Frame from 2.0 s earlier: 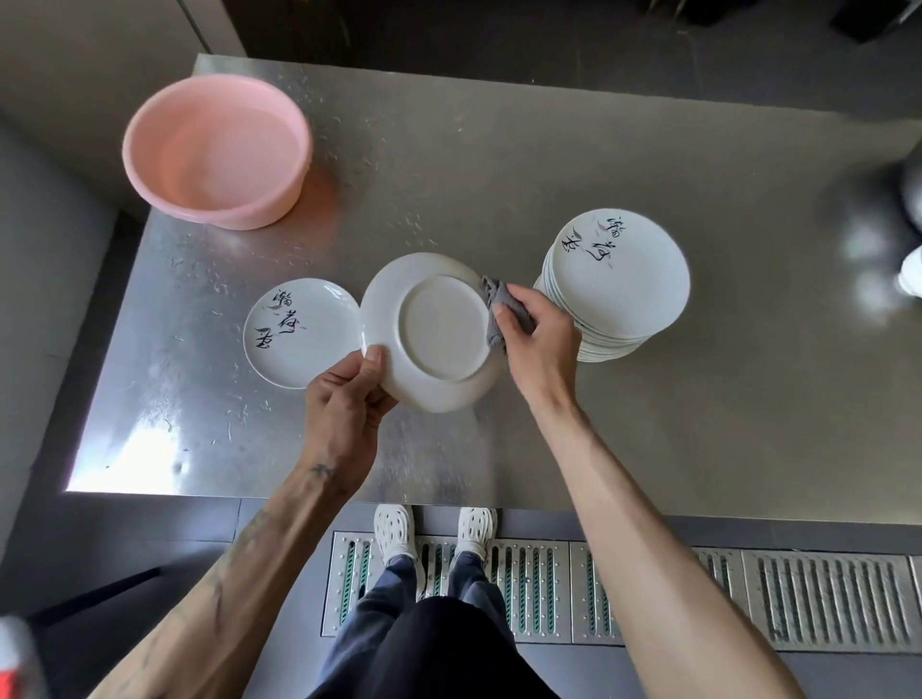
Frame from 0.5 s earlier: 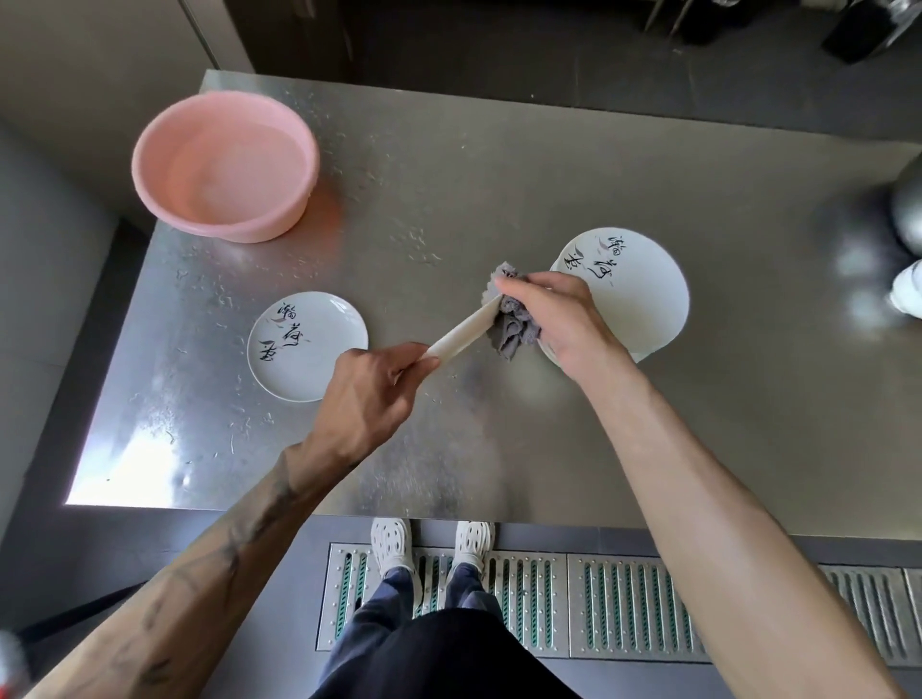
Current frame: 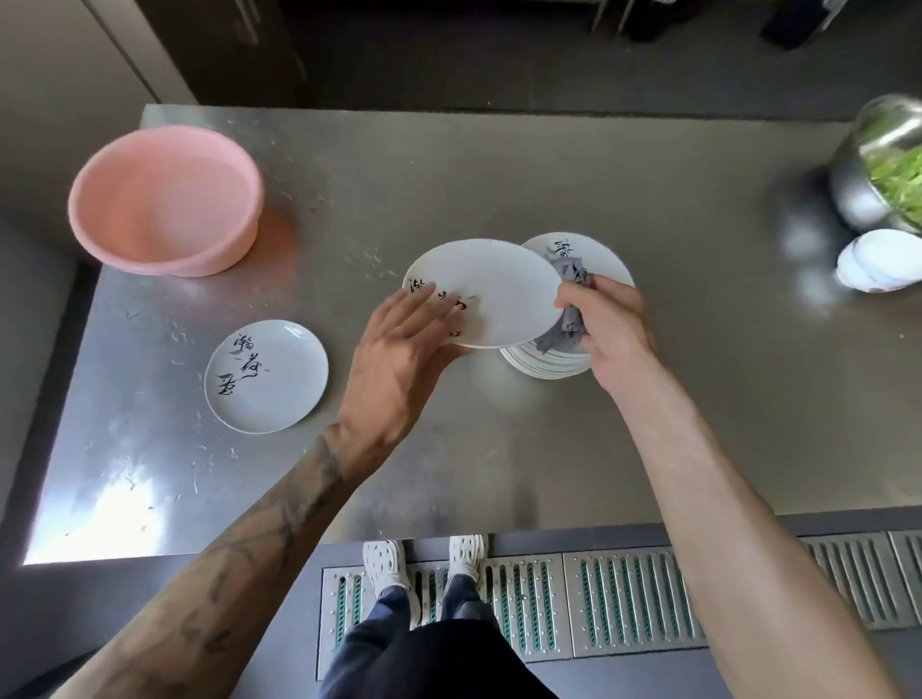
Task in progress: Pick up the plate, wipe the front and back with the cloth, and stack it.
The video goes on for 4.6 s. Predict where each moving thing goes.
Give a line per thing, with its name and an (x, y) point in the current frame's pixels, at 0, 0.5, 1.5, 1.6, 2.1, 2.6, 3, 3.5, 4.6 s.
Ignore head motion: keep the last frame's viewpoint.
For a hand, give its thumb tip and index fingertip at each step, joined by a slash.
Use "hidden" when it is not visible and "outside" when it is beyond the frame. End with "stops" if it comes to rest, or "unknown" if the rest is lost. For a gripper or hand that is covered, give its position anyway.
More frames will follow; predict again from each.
white plate with black calligraphy: (483, 293) (563, 284) (580, 290) stops
white plate with black calligraphy: (267, 376) (267, 376) (267, 376) (267, 376) (268, 372) (391, 395) (407, 396) (405, 393) (407, 387)
gray cloth: (566, 306) (635, 318) (540, 319) (486, 324) (307, 356) (400, 362) (378, 362) (378, 355) (395, 406)
left hand: (460, 344)/(453, 312) (534, 339)/(500, 271) (458, 353)/(445, 324) (396, 365)/(387, 339) (260, 413)/(209, 371) (381, 438)/(333, 385) (398, 439)/(343, 385) stops
right hand: (555, 309)/(563, 313) (621, 313)/(639, 310) (541, 303)/(544, 297) (485, 311)/(492, 302) (306, 354)/(302, 342) (402, 372)/(399, 356) (382, 377)/(377, 356) (391, 371)/(379, 352) (403, 424)/(393, 398)

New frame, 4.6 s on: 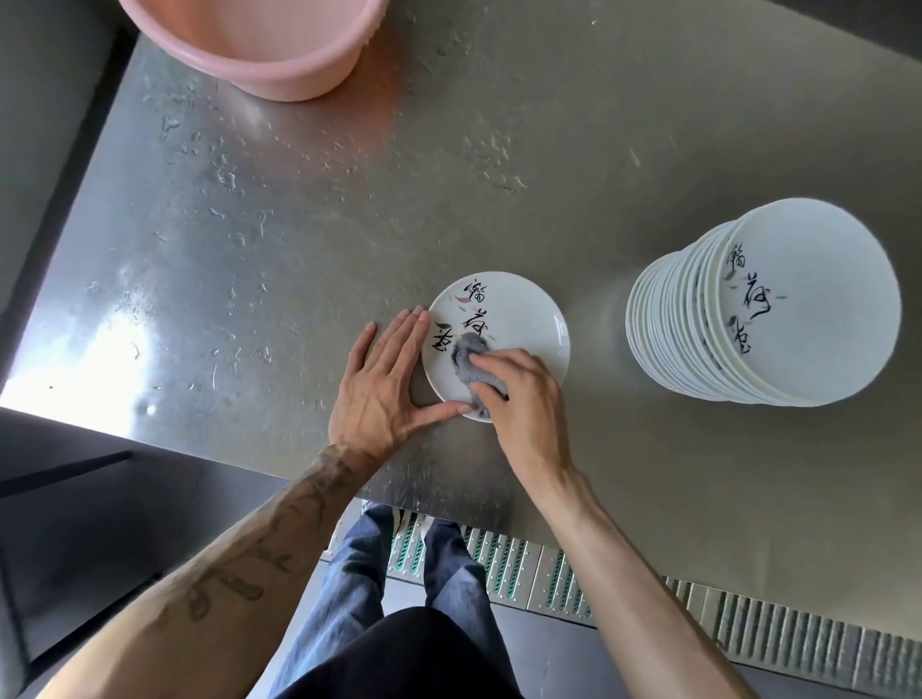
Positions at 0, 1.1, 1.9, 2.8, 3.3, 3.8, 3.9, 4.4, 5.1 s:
white plate with black calligraphy: (496, 344) (499, 348) (497, 346) (500, 352) (510, 347) (585, 453) (591, 461) (645, 476) (604, 434)
gray cloth: (475, 365) (539, 328) (461, 287) (532, 413) (560, 410) (569, 378) (596, 371) (692, 339) (670, 289)
left hand: (466, 399)/(418, 312) (467, 397)/(424, 312) (462, 392)/(419, 312) (466, 403)/(427, 319) (457, 403)/(491, 374) (545, 421)/(516, 465) (542, 430)/(541, 466) (568, 420)/(580, 465) (504, 384)/(537, 408)
right hand: (478, 390)/(476, 354) (553, 363)/(547, 331) (483, 316)/(472, 289) (530, 421)/(531, 396) (565, 423)/(576, 399) (590, 399)/(599, 340) (622, 392)/(630, 331) (716, 369)/(733, 290) (684, 321)/(676, 263)

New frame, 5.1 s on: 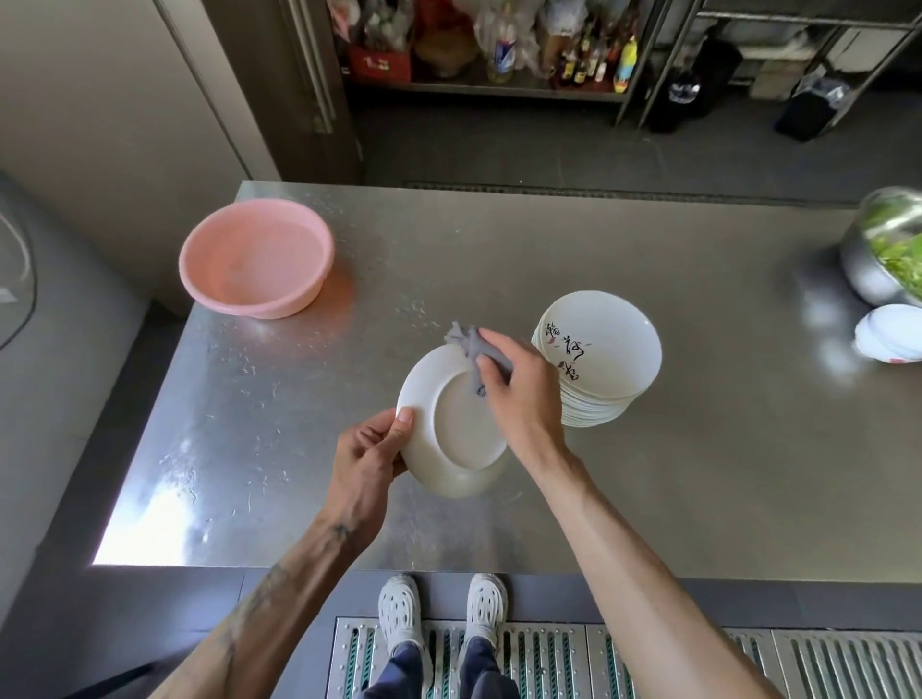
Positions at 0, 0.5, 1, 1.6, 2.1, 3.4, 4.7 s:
white plate with black calligraphy: (457, 419) (449, 419) (440, 409) (438, 390) (425, 369) (440, 396) (604, 342)
gray cloth: (477, 350) (499, 368) (461, 369) (405, 404) (431, 396) (495, 355) (654, 367)
left hand: (408, 413)/(434, 425) (395, 415)/(420, 427) (391, 409)/(416, 414) (390, 404)/(414, 402) (374, 391)/(401, 384) (391, 391)/(414, 409) (566, 389)/(552, 324)
right hand: (489, 362)/(475, 338) (505, 377)/(496, 359) (470, 392)/(464, 361) (425, 437)/(417, 401) (442, 424)/(444, 394) (501, 356)/(487, 352) (661, 356)/(671, 341)

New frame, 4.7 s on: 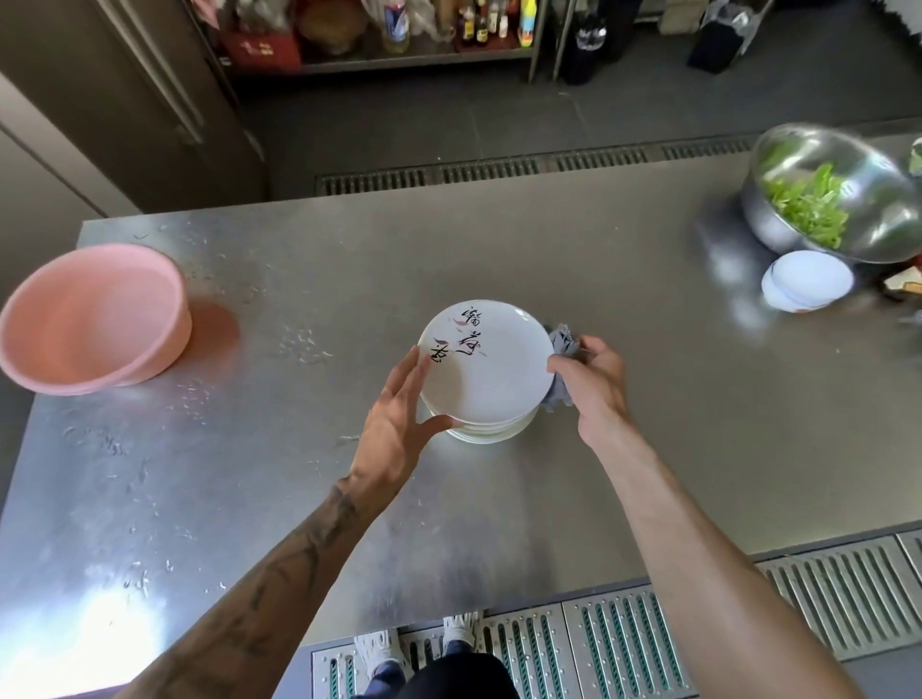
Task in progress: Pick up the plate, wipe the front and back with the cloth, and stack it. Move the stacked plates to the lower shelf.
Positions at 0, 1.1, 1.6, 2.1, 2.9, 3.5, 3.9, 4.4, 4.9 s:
gray cloth: (562, 363) (598, 393) stops
stack of white plates: (484, 380) (484, 380) (486, 369) (485, 368) (498, 361) (569, 327) (716, 378) outside outside
left hand: (452, 421)/(425, 351) (470, 426)/(418, 359) (458, 367)/(434, 357) (448, 363)/(439, 356) (456, 348)/(447, 338) (506, 306)/(494, 283) (681, 359)/(638, 311) outside outside
right hand: (549, 366)/(558, 347) (600, 380)/(601, 379) (527, 324)/(525, 346) (514, 343)/(516, 339) (528, 342)/(532, 335) (621, 306)/(623, 297) (786, 359)/(796, 341) outside outside/(897, 658)

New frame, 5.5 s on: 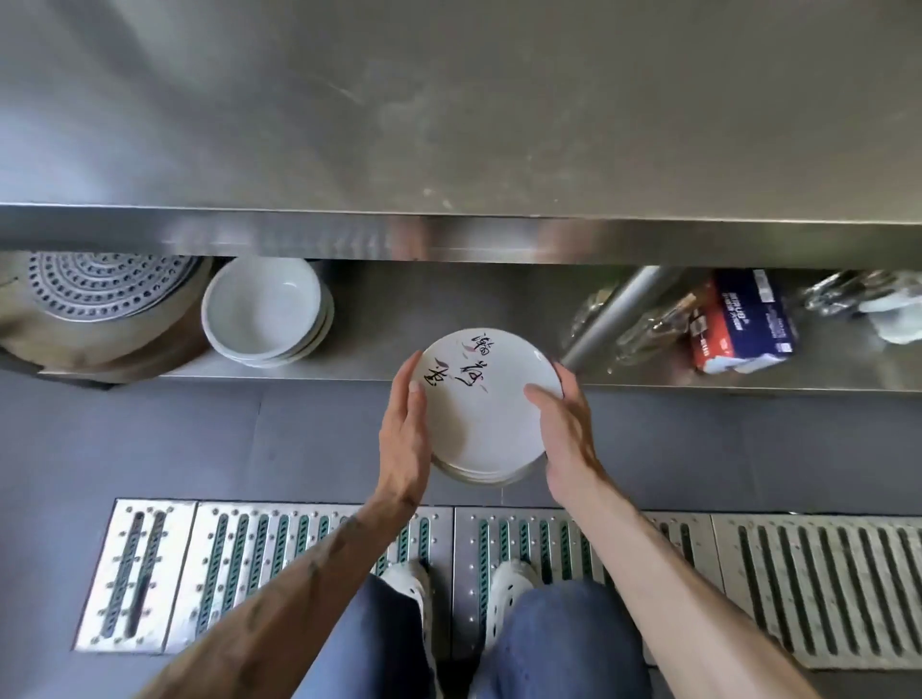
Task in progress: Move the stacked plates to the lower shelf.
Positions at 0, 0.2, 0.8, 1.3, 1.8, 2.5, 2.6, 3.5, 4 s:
stack of white plates: (484, 404) (470, 375) (472, 334) (464, 309) (462, 312) (460, 342) stops
left hand: (417, 376)/(420, 353) (423, 354)/(423, 334) (438, 316)/(440, 300) (424, 288)/(427, 274) (442, 312)/(428, 289) (292, 325)/(257, 237) (130, 185)/(106, 85) outside outside
right hand: (526, 393)/(538, 359) (503, 366)/(511, 342) (498, 327)/(508, 307) (491, 297)/(502, 281) (480, 307)/(499, 285) (333, 363)/(377, 264) (219, 244)/(302, 135) outside outside

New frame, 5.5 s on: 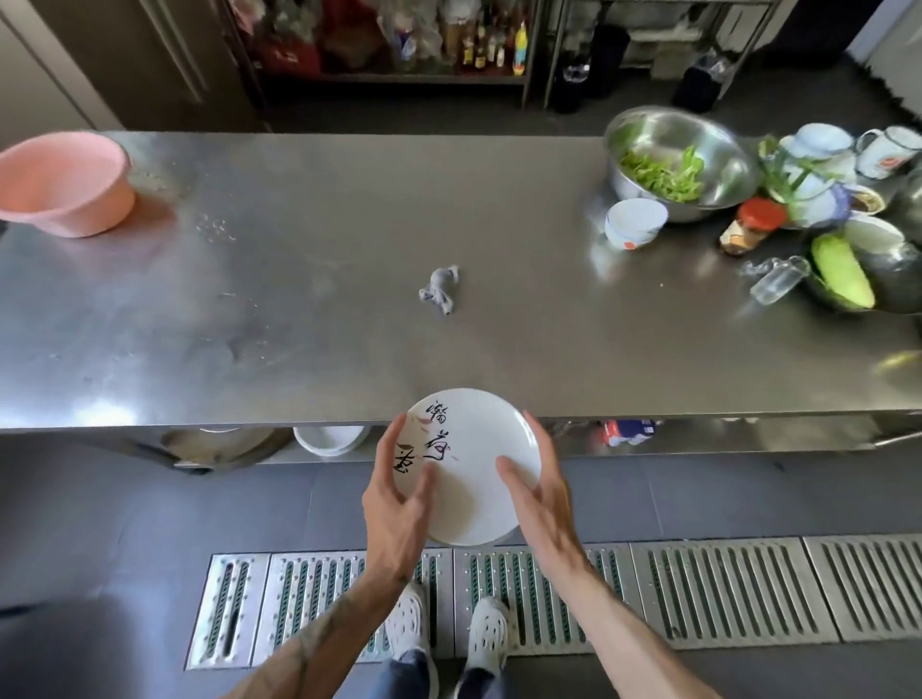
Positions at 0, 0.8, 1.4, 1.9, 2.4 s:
stack of white plates: (465, 466) (464, 475) (454, 411) stops
left hand: (432, 464)/(404, 415) (446, 475)/(431, 449) (440, 408)/(431, 388) stops
right hand: (502, 460)/(522, 411) (482, 471)/(494, 446) (468, 408)/(478, 390) (470, 401)/(481, 383) (472, 400)/(483, 383)

